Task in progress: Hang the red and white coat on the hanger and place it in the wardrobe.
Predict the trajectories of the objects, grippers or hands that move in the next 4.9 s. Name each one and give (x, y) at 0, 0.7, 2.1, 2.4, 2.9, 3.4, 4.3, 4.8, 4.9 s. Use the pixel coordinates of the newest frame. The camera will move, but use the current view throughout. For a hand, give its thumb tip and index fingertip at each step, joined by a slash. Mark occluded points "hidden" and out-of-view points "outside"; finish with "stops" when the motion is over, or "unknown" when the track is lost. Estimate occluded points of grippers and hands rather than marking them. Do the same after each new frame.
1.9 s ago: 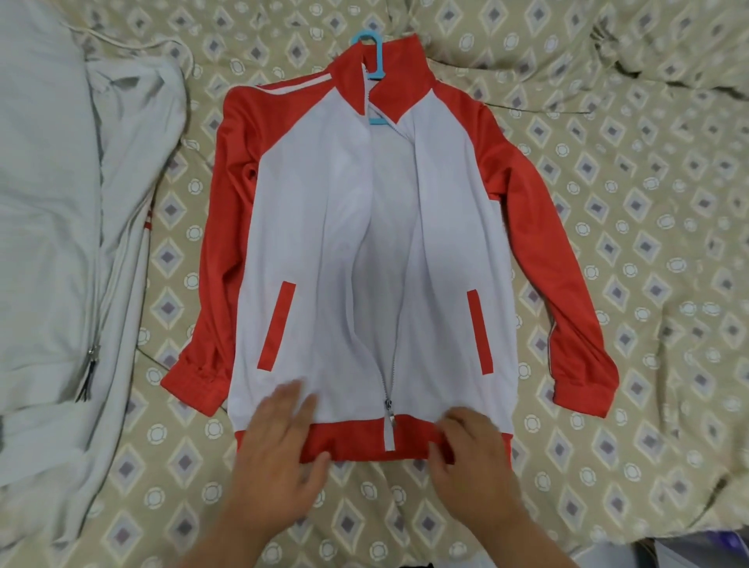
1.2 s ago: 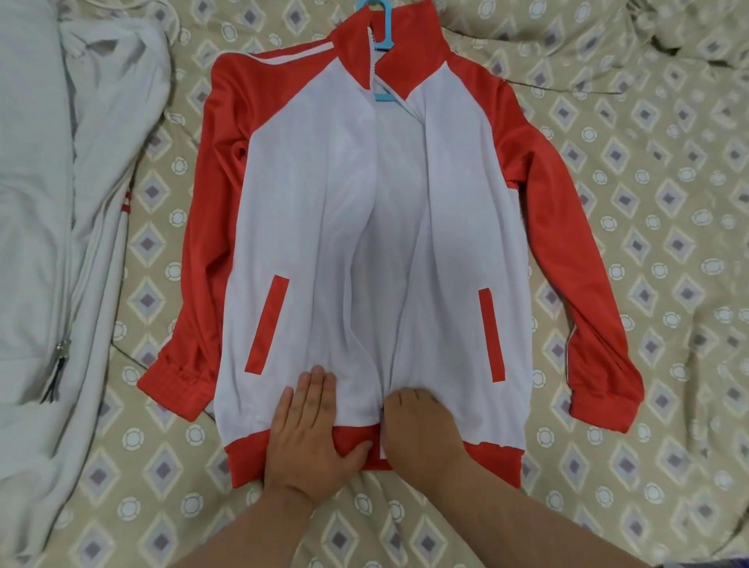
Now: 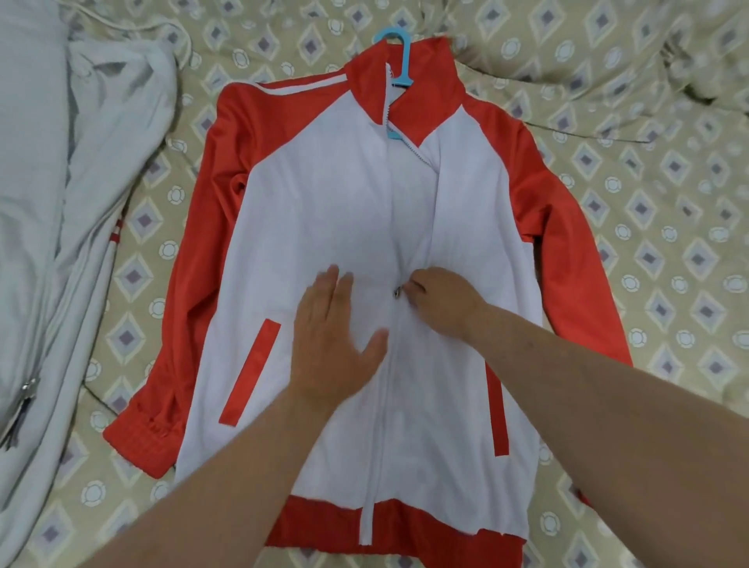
red and white coat: (380, 299) (389, 276) (398, 226) (397, 225) (399, 216) (400, 223) (394, 228) (397, 266) (395, 269)
light blue plastic hanger: (403, 80) (403, 80) (403, 80) (403, 80) (403, 80) (403, 80) (403, 80) (401, 118) (392, 120)
left hand: (383, 326)/(344, 276) (392, 306)/(357, 247) (386, 203)/(353, 157) (384, 205)/(352, 158) (383, 209)/(353, 159) (383, 206)/(352, 158) (383, 206)/(353, 158) (381, 180)/(359, 156) (376, 192)/(359, 165)
right hand: (408, 283)/(416, 299) (409, 184)/(408, 194) (419, 99)/(429, 119) (414, 55)/(423, 69) (437, 82)/(457, 80) (399, 98)/(404, 89) (430, 94)/(449, 109) (430, 141)/(454, 145) (435, 143)/(464, 144)

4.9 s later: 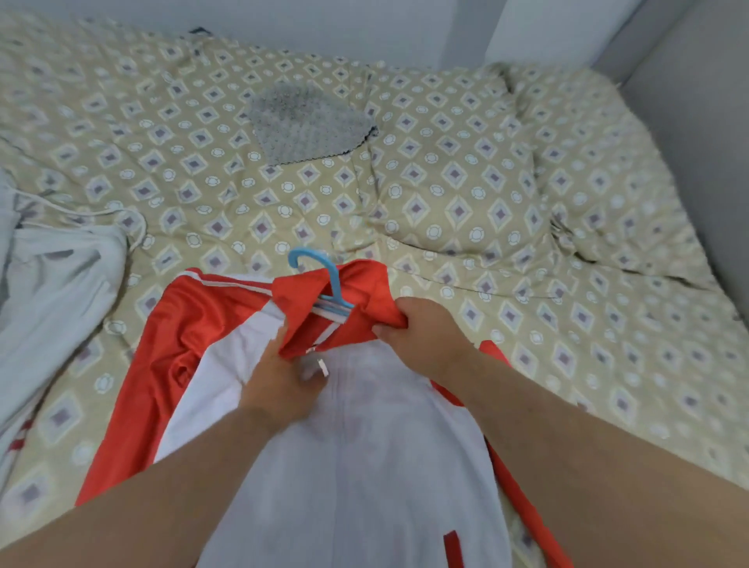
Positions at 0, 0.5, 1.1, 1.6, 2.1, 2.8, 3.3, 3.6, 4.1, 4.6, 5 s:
left hand: (323, 363)/(306, 333) outside unknown

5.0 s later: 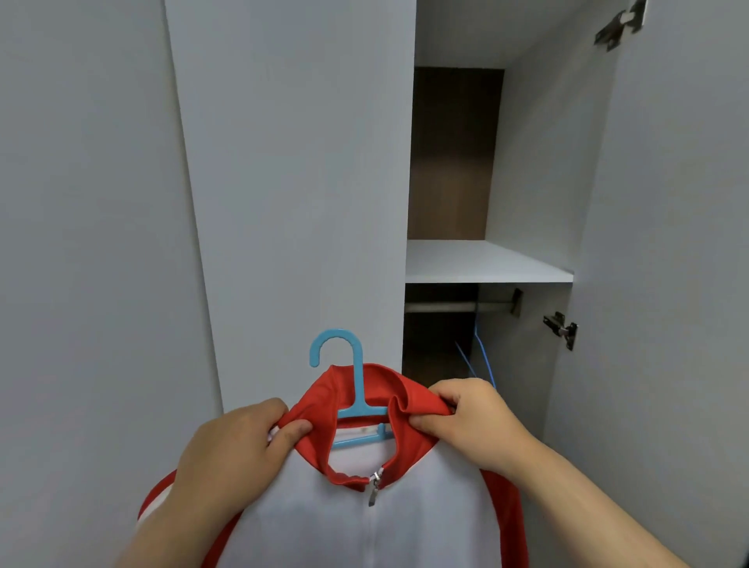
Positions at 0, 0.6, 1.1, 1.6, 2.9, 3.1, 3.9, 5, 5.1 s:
red and white coat: (363, 515) (455, 456) (483, 429) (542, 425) (464, 393) (461, 392) (455, 398) (458, 405) (458, 405)
light blue plastic hanger: (359, 408) (454, 378) (481, 358) (524, 352) (463, 322) (458, 318) (454, 326) stops
left hand: (305, 409)/(274, 434) (425, 371)/(400, 386) (461, 348)/(445, 367) (499, 342)/(481, 356) (442, 309)/(427, 308) (443, 308)/(428, 307) (445, 311)/(427, 305) (478, 420)/(485, 413) (478, 421)/(483, 409)
right hand: (407, 417)/(419, 423) (495, 397)/(509, 395) (541, 387)/(561, 401) (583, 372)/(607, 387) (488, 345)/(495, 360) (481, 339)/(487, 352) (468, 383)/(473, 386) (544, 455)/(549, 437) (555, 462)/(562, 445)

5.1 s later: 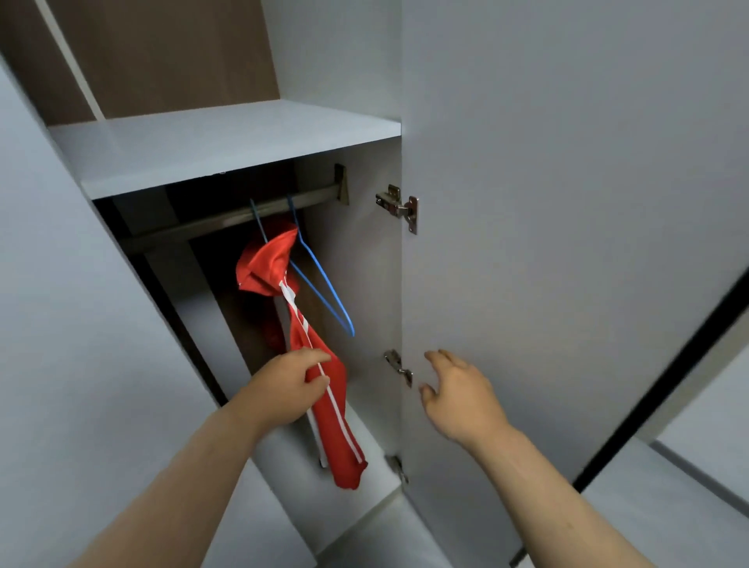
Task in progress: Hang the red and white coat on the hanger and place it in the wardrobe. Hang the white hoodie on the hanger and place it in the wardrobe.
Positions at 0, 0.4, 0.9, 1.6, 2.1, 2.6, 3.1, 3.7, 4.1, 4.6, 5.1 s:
left hand: (325, 372)/(330, 350) (365, 451)/(374, 412) outside unknown
right hand: (424, 384)/(427, 355) (519, 514)/(534, 466) outside unknown

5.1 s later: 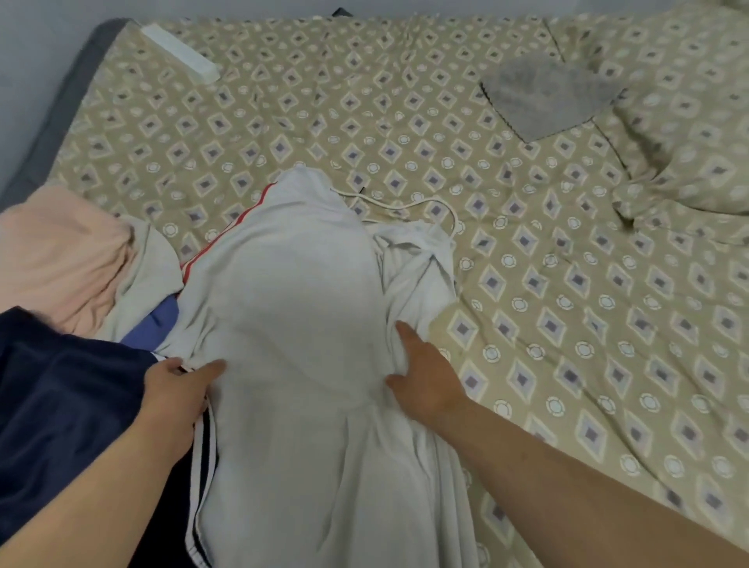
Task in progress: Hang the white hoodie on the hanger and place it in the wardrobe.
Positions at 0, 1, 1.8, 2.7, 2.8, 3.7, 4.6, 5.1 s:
white hoodie: (322, 375) (359, 410) (370, 418) (353, 421) (357, 429) (337, 545) hidden hidden
left hand: (226, 364)/(191, 359) (255, 416)/(248, 415) (383, 379)/(383, 369) (326, 372)/(342, 365) (349, 377)/(366, 388) (271, 477)/(307, 443) unknown
right hand: (387, 371)/(402, 317) (488, 413)/(483, 399) (468, 434)/(469, 433) (417, 394)/(422, 395) (422, 373)/(411, 386) outside unknown

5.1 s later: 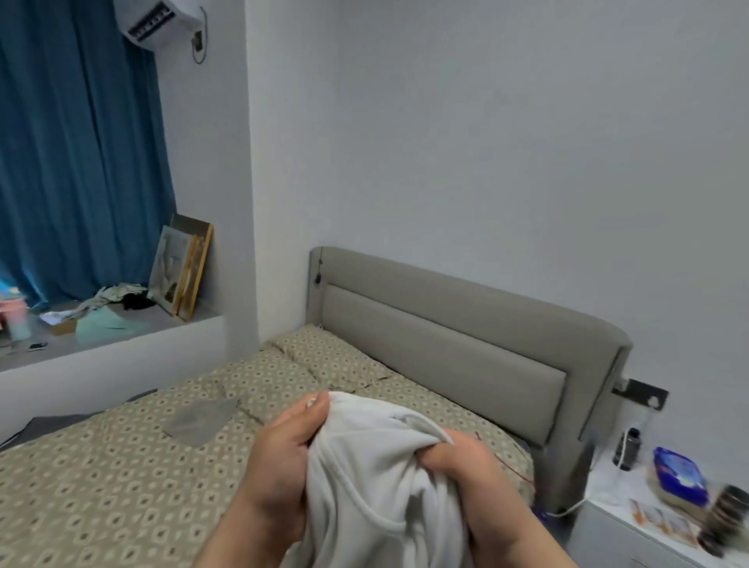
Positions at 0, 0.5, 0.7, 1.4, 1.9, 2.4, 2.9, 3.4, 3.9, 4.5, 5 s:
white hoodie: (377, 486) (664, 566) (746, 552) outside outside outside outside hidden hidden hidden hidden
left hand: (332, 402)/(359, 406) (570, 422)/(609, 439) (656, 416)/(713, 448) outside outside outside outside unknown
right hand: (416, 474)/(390, 456) outside/(660, 519) outside outside outside outside unknown

